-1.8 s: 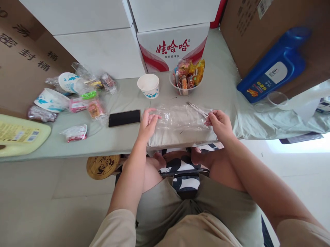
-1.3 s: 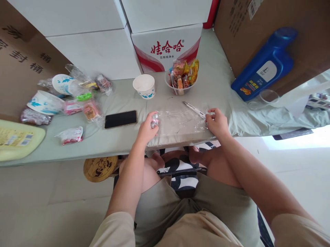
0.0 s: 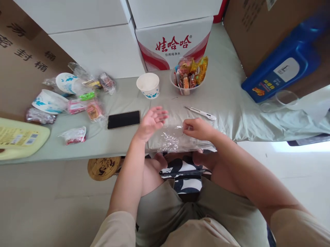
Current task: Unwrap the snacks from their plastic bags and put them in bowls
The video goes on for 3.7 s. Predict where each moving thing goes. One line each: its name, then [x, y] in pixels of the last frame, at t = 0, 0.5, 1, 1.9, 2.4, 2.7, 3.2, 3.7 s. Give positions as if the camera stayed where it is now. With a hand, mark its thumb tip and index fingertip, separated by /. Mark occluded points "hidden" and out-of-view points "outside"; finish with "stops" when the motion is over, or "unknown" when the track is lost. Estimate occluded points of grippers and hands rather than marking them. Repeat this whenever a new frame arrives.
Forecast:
clear plastic bag: [178, 137] [184, 122] [179, 122] [180, 130] [183, 117] [181, 116] [180, 116] [181, 122]
left hand: [162, 122]/[162, 111] [179, 119]/[171, 110] [175, 118]/[176, 114] [175, 117]/[172, 123] [175, 120]/[170, 110] [172, 118]/[170, 114] [173, 119]/[172, 113] [171, 121]/[168, 120]
right hand: [184, 131]/[185, 132] [191, 113]/[195, 112] [185, 120]/[182, 116] [186, 120]/[190, 121] [192, 113]/[194, 103] [188, 116]/[192, 117] [187, 119]/[185, 113] [189, 116]/[191, 117]

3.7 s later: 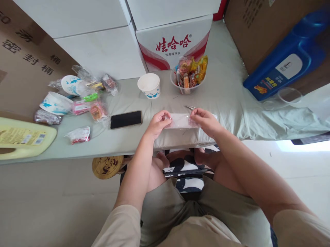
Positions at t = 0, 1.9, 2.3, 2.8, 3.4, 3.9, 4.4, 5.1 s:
clear plastic bag: [181, 121] [153, 85] [149, 84] stops
clear plastic bag: [98, 113] [98, 113] [98, 113] [98, 116] [92, 119] [133, 109] [172, 112] [168, 112]
pink and orange snack packet: [97, 111] [97, 111] [97, 111] [98, 113] [89, 114] [129, 107] [170, 111] [168, 118]
left hand: [172, 120]/[169, 118] [159, 85]/[158, 82] [116, 78]/[116, 77] [101, 114]/[94, 112] [95, 114]/[83, 112] [120, 100]/[124, 95] [166, 108]/[167, 102] [157, 104]/[174, 112]
right hand: [190, 114]/[192, 115] [187, 112]/[185, 114] [184, 117]/[182, 118] [177, 123]/[177, 125] [177, 124]/[176, 126] [179, 125]/[177, 116] [184, 119]/[183, 105] [179, 134]/[173, 136]

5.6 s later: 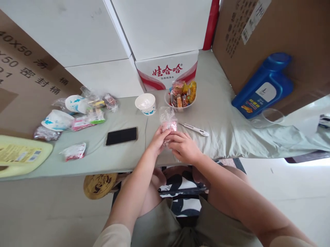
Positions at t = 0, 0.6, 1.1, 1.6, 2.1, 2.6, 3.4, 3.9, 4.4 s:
clear plastic bag: [168, 123] [164, 130] [172, 131] [177, 138] [170, 133] [163, 126] [166, 126] [163, 126] [163, 127]
pink and orange snack packet: [169, 128] [165, 133] [172, 136] [176, 141] [169, 134] [163, 127] [165, 127] [162, 126] [163, 129]
white utility knife: [194, 129] [194, 129] [194, 129] [194, 129] [194, 129] [192, 127] [177, 131] [173, 131] [191, 127]
left hand: [171, 129]/[169, 127] [164, 130]/[166, 126] [172, 137]/[176, 127] [178, 149]/[179, 131] [173, 136]/[171, 127] [164, 133]/[162, 131] [168, 134]/[168, 136] [166, 133]/[163, 135] [167, 134]/[152, 117]
right hand: [172, 148]/[166, 149] [170, 145]/[166, 136] [177, 136]/[180, 138] [179, 135]/[178, 126] [176, 137]/[169, 133] [193, 130]/[191, 130] [176, 133]/[180, 134] [171, 136]/[176, 138] [191, 129]/[190, 126]

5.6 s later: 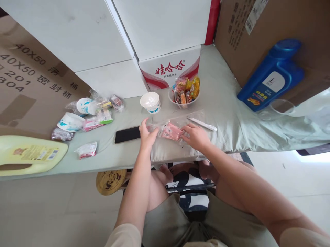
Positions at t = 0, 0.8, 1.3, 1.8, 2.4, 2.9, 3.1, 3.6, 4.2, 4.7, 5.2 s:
clear plastic bag: [172, 130] [172, 137] [173, 129] [169, 125] [172, 126] [169, 128] [167, 126] [166, 130] [161, 143] [174, 141] [174, 132]
pink and orange snack packet: [172, 132] [174, 132] [178, 125] [187, 124] [184, 89] [183, 91] stops
left hand: [157, 127]/[148, 118] [166, 137]/[159, 139] [162, 124]/[158, 123] [157, 126]/[156, 118] [158, 124]/[157, 118] [156, 124]/[152, 116] [155, 125]/[152, 118] [135, 126]/[131, 124] [159, 137]/[155, 139] [165, 138]/[157, 141] [168, 141]/[159, 140]
right hand: [181, 135]/[180, 131] [175, 142]/[173, 129] [172, 136]/[174, 120] [177, 124]/[180, 124] [176, 86]/[181, 82] [169, 108]/[172, 109] [172, 149]/[172, 143] [196, 146]/[190, 146] [187, 156]/[179, 144] [193, 139]/[189, 137] [193, 135]/[194, 137]

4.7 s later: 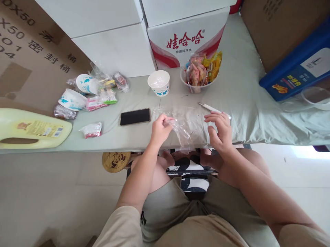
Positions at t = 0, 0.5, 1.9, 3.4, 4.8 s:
clear plastic bag: [183, 126] [185, 117] [193, 125] [182, 145] [188, 130]
left hand: [173, 123]/[165, 125] [177, 126]/[168, 125] [170, 126]/[168, 117] [175, 132]/[179, 112] [180, 123]/[176, 115]
right hand: [206, 126]/[200, 123] [207, 121]/[207, 123] [219, 116]/[221, 114] [192, 151]/[195, 151] [202, 125]/[204, 112]

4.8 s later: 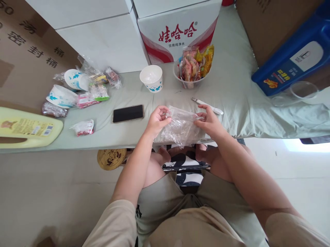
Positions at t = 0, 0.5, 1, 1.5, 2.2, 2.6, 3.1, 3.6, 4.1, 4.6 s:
clear plastic bag: [180, 126] [185, 133] [188, 127] [175, 121] [180, 118] [182, 117] [181, 115] [155, 75] [152, 78] [152, 78]
left hand: [172, 119]/[169, 111] [178, 133]/[182, 121] [164, 116]/[166, 108] [168, 118]/[170, 115] [169, 116]/[170, 113] [168, 118]/[166, 113] [185, 115]/[182, 113] [149, 75]/[150, 73] [146, 65]/[146, 67] unknown
right hand: [194, 121]/[197, 108] [196, 117]/[195, 107] [193, 115]/[196, 119] [199, 109]/[196, 103] [193, 114]/[193, 113] [192, 117]/[196, 109] [184, 115]/[185, 117] [181, 107]/[180, 112] [179, 108]/[179, 113] [176, 117]/[179, 120]

